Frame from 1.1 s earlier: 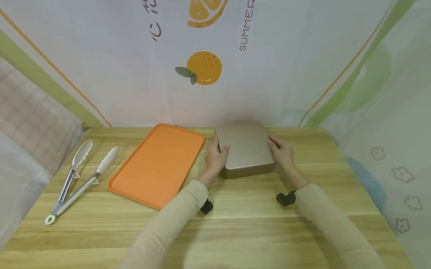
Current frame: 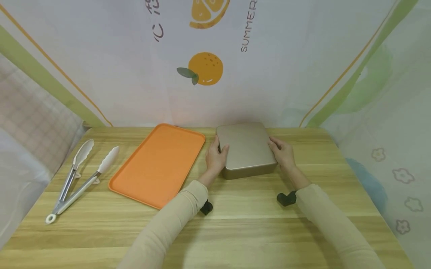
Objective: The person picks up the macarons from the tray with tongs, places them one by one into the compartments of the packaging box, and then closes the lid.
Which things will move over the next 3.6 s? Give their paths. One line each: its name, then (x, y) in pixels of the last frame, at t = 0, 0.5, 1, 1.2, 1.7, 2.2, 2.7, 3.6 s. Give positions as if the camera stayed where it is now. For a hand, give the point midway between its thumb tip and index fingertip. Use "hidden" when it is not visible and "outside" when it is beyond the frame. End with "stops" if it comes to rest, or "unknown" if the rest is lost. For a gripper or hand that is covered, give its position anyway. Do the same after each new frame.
left hand: (219, 140) (219, 139) (217, 132) stops
right hand: (267, 140) (266, 138) (264, 131) (263, 131) (262, 129) stops

